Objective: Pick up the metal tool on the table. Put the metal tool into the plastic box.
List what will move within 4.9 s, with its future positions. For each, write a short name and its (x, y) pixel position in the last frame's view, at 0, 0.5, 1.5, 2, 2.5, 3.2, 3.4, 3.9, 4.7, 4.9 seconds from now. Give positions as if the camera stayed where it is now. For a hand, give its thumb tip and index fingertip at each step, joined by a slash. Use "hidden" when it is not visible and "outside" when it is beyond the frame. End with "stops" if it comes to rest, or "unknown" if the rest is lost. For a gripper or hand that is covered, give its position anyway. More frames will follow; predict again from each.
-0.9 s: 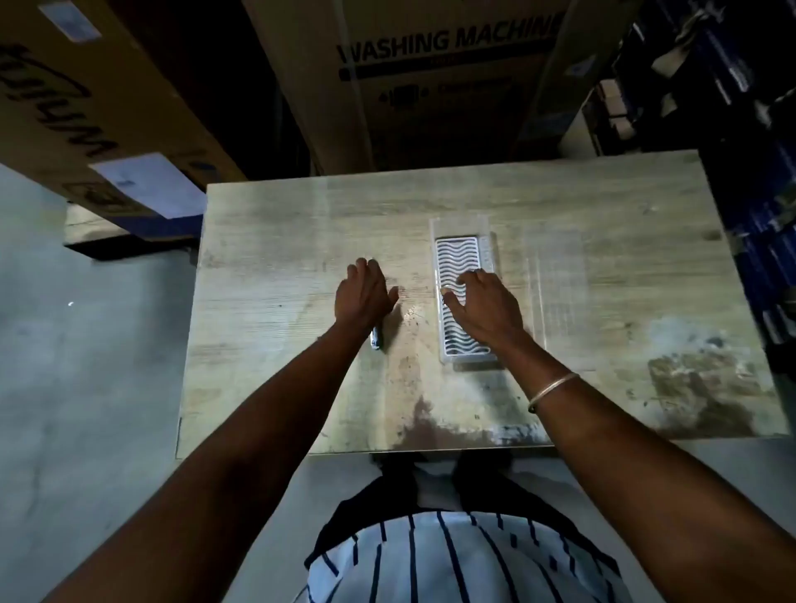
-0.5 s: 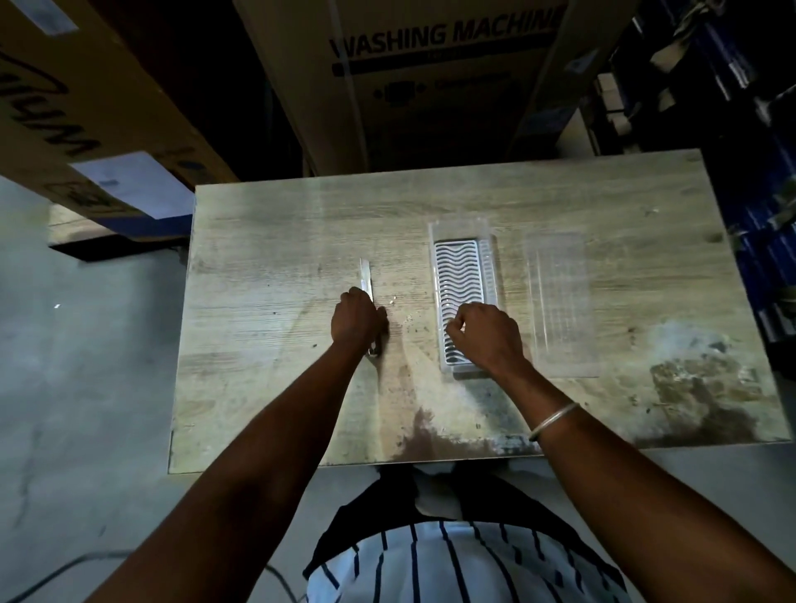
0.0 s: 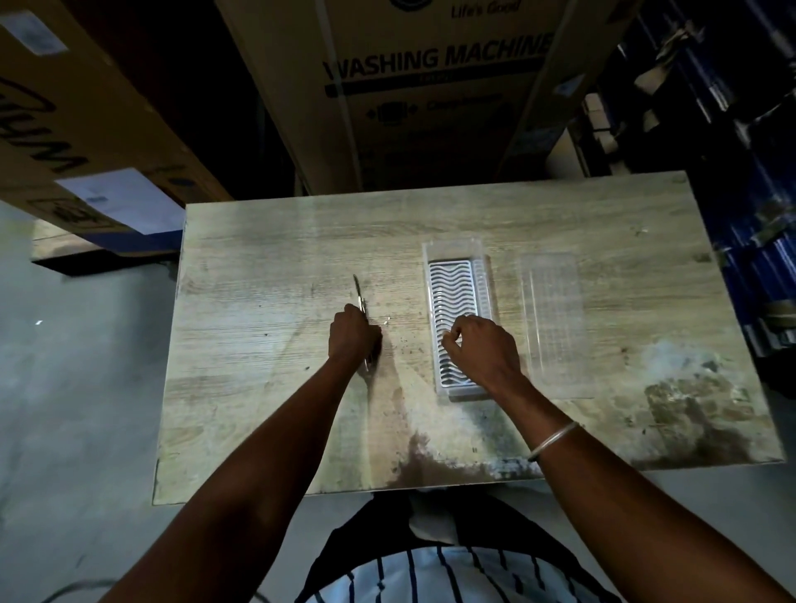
slim metal utility knife: (363, 324) (383, 297) (397, 282) (424, 288) (451, 298) (460, 316) stops
left hand: (372, 331)/(355, 322) (390, 297)/(393, 301) (401, 308)/(400, 246) (429, 308)/(427, 272) (455, 325)/(451, 284) (458, 327)/(457, 314) (458, 327)/(455, 313) (451, 317)/(452, 291) (455, 323)/(454, 309) (454, 314)/(451, 300)
right hand: (449, 332)/(455, 338) (442, 325)/(450, 334) (443, 319)/(455, 328) (515, 350)/(518, 353) (528, 347)/(531, 350) (542, 348)/(545, 358) (544, 348)/(548, 359) (548, 348)/(551, 359) (518, 357)/(576, 332) (519, 356)/(579, 329)

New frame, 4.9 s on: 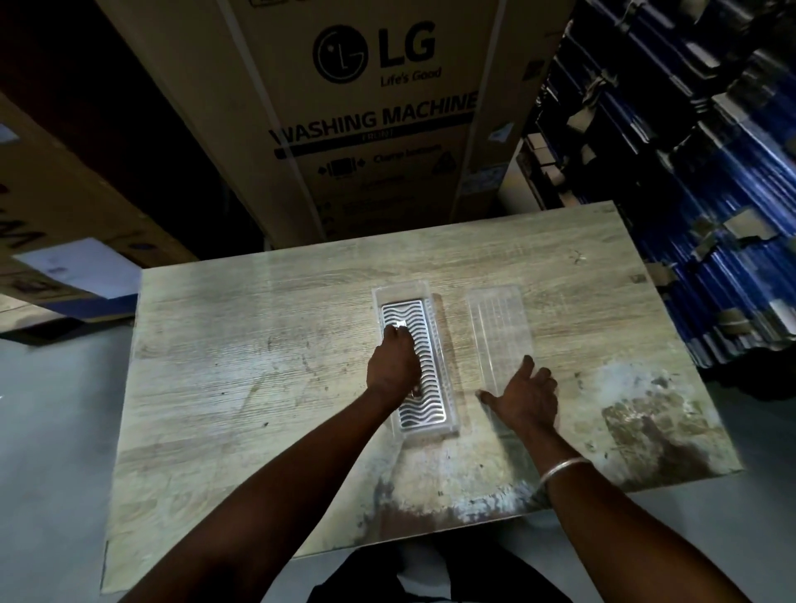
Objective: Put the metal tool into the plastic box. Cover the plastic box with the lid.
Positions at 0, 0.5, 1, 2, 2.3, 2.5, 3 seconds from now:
clear rectangular plastic lid: (505, 351) (475, 342) (413, 359) stops
left hand: (407, 356)/(403, 342) (382, 356)/(371, 339) (376, 359)/(382, 369) (388, 387)/(377, 356) (390, 390)/(381, 326) (390, 386)/(381, 324) (391, 383)/(379, 323)
right hand: (475, 391)/(530, 359) (446, 381)/(500, 339) (384, 401)/(431, 347) (413, 408)/(436, 344) (411, 410)/(439, 336) (409, 409)/(437, 333) (425, 399)/(434, 332)

